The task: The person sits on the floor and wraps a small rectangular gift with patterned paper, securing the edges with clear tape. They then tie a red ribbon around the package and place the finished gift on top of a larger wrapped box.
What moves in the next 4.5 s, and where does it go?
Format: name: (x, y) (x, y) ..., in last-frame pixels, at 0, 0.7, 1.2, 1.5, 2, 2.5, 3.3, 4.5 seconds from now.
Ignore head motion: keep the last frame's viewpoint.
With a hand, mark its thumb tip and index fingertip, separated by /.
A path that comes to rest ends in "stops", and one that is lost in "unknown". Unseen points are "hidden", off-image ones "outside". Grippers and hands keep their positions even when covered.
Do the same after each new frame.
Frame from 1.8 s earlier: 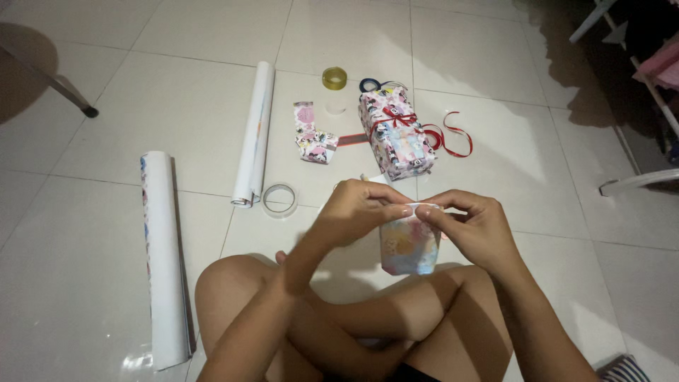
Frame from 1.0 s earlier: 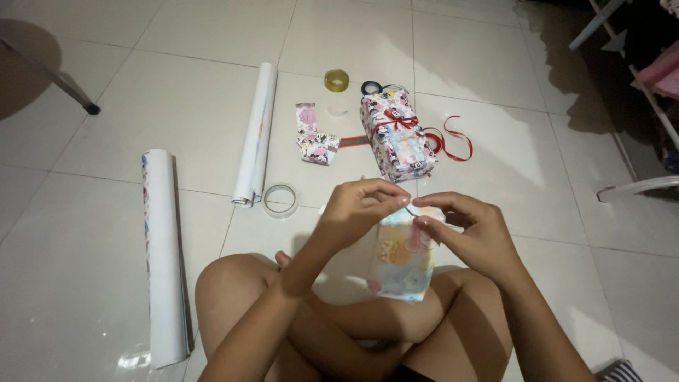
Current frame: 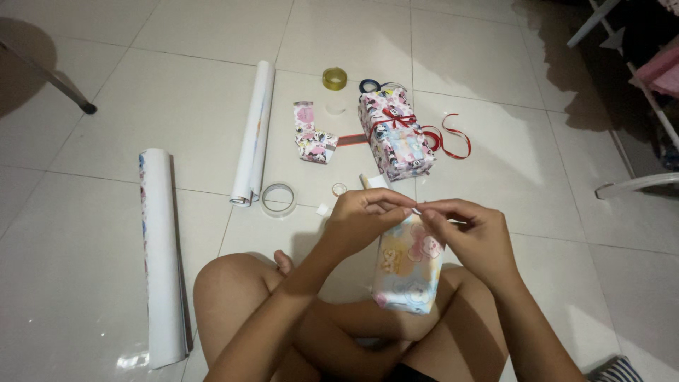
small gift in pastel wrapping paper: (408, 263) (411, 261) (412, 267) (415, 262) (409, 254) (398, 243) (389, 228) (363, 189)
left hand: (405, 212)/(412, 204) (408, 211)/(410, 207) (405, 215)/(409, 207) (404, 225)/(411, 211) (401, 210)/(403, 206) (395, 206)/(399, 197) (388, 197)/(394, 187) (328, 184)/(332, 183)
right hand: (428, 214)/(421, 209) (427, 218)/(422, 209) (427, 217)/(421, 209) (432, 214)/(424, 209) (423, 210)/(417, 202) (414, 204)/(409, 203) (415, 202)/(412, 194) (408, 197)/(403, 185)

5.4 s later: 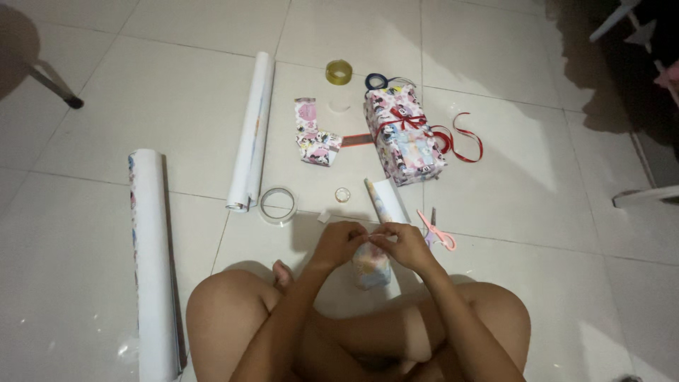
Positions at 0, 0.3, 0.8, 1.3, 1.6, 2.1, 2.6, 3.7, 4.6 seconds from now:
small gift in pastel wrapping paper: (371, 263) (369, 268) (359, 270) (351, 247) (351, 247) (358, 269) stops
small clear tape roll with orange core: (343, 195) (343, 195) (343, 195) (344, 186) (349, 190) (388, 167) (411, 193) (419, 216) (426, 227)
left hand: (366, 238)/(365, 233) (362, 244)/(358, 241) (357, 241)/(353, 240) (345, 219)/(343, 214) (341, 208)/(339, 199) (379, 188)/(377, 166) (406, 216)/(403, 198) (411, 230)/(430, 216) (420, 249)/(439, 236)
right hand: (373, 238)/(374, 236) (373, 241)/(372, 243) (366, 241)/(369, 246) (354, 188)/(345, 184) (344, 187)/(347, 185) (407, 171)/(394, 168) (434, 195)/(433, 186) (432, 219)/(415, 227) (450, 222)/(407, 237)

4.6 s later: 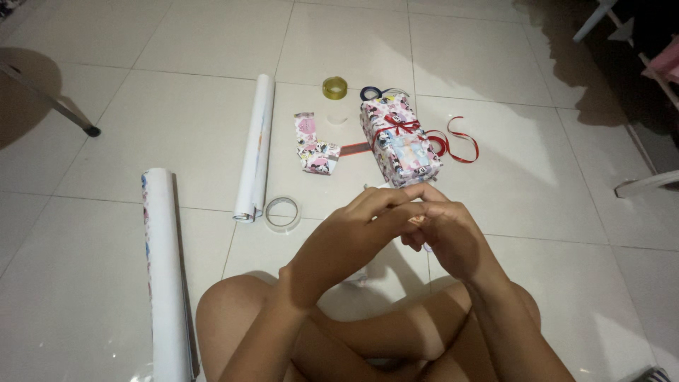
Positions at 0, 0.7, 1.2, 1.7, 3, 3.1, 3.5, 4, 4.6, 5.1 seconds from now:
small clear tape roll with orange core: (416, 220) (405, 201) (407, 208) (403, 209) (384, 204) (385, 208) (388, 220) (391, 233) (407, 206) (412, 203)
pink and purple scissors: (438, 230) (438, 230) (438, 230) (438, 230) (438, 230) (438, 230) (438, 230) (438, 230) (433, 230) (461, 207)
left hand: (408, 236)/(424, 223) (388, 197)/(397, 185) (391, 204)/(402, 194) (387, 204)/(396, 193) (376, 201)/(377, 195) (374, 204)/(375, 200) (356, 205)/(357, 207) (382, 200)/(382, 198) (412, 172)/(409, 170) (418, 184)/(414, 142)
right hand: (435, 210)/(399, 231) (422, 203)/(407, 219) (422, 211)/(415, 229) (413, 209)/(412, 231) (387, 213)/(396, 212) (383, 215)/(395, 221) (385, 228)/(383, 234) (396, 231)/(386, 232) (433, 242)/(441, 245) (458, 228)/(453, 217)

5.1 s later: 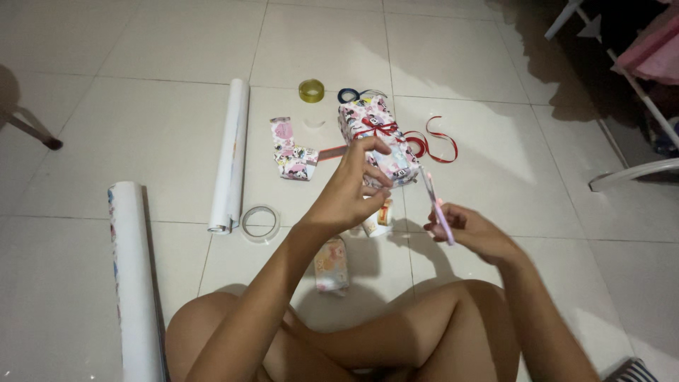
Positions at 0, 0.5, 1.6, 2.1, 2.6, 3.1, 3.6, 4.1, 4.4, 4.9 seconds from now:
small clear tape roll with orange core: (383, 213) (392, 230) (392, 244) (374, 239) stops
pink and purple scissors: (438, 210) (424, 238) (421, 231) (423, 210) (409, 237) (403, 251) (398, 239) stops
left hand: (389, 193)/(383, 150) (390, 215)/(394, 155) (389, 234)/(391, 172) (378, 228)/(378, 170) (375, 224)/(378, 183) (381, 217)/(362, 176) (385, 238)/(368, 203) (373, 248)/(361, 232) (362, 250)/(359, 228) (367, 254)/(358, 227)
right hand: (435, 232)/(431, 221) (442, 257)/(447, 230) (436, 250)/(467, 230) (433, 242)/(433, 209) (424, 267)/(424, 234) (407, 252)/(417, 247) (387, 212)/(377, 211) (387, 236)/(385, 238) (379, 233)/(379, 238) (373, 252)/(386, 233)

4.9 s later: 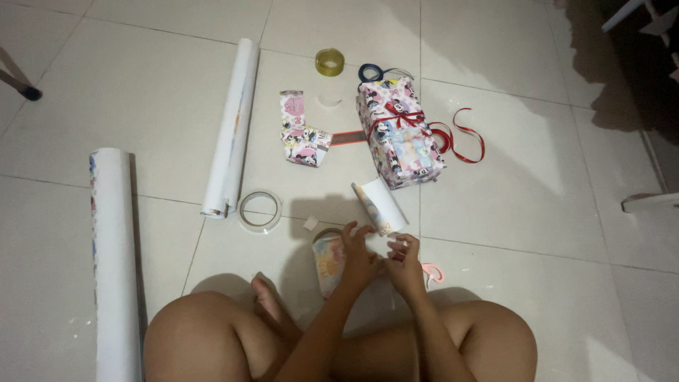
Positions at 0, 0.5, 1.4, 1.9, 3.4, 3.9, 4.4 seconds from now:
small gift in pastel wrapping paper: (329, 265) (329, 265) (329, 265) (336, 267) (351, 257) (425, 301) (453, 337)
curled scrap of pastel wrapping paper: (380, 206) (380, 206) (380, 206) (379, 217) (406, 232) outside outside
left hand: (377, 260)/(371, 230) (371, 256)/(358, 216) (375, 243)/(377, 213) (327, 244)/(303, 225) (347, 255)/(336, 229) (417, 289)/(405, 254) (447, 342)/(418, 284)
right hand: (382, 257)/(399, 238) (381, 259)/(395, 242) (382, 257)/(394, 241) (389, 252)/(398, 241) (403, 247)/(396, 252) (466, 273)/(461, 279) (477, 315)/(482, 320)

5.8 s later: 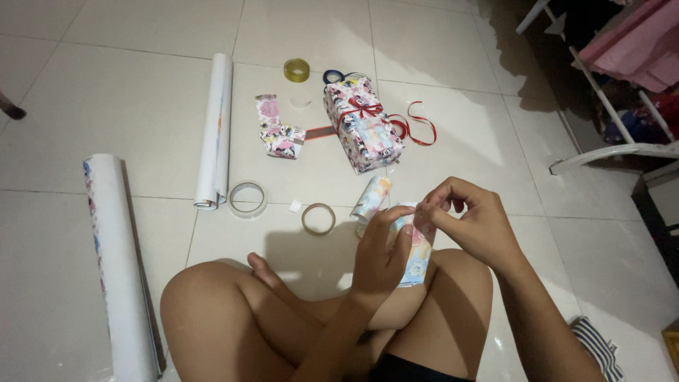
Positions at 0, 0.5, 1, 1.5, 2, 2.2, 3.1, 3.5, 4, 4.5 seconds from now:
small gift in pastel wrapping paper: (412, 246) (410, 247) (408, 246) (408, 247) (406, 247) (406, 246) (391, 222) (397, 235) (396, 233) (397, 242)
left hand: (407, 229)/(406, 210) (406, 229)/(408, 206) (403, 228)/(404, 204) (401, 229)/(402, 207) (403, 218)/(387, 190) (404, 204)/(405, 200) (394, 203)/(391, 196) (392, 199)/(391, 194) (391, 199)/(389, 192) (403, 199)/(399, 188)
right hand: (432, 207)/(432, 210) (423, 212)/(427, 211) (419, 214)/(437, 212) (415, 213)/(435, 214) (417, 209)/(430, 210) (417, 206)/(427, 203) (412, 200)/(435, 193) (426, 198)/(428, 176) (421, 196)/(423, 186) (420, 197)/(419, 196)

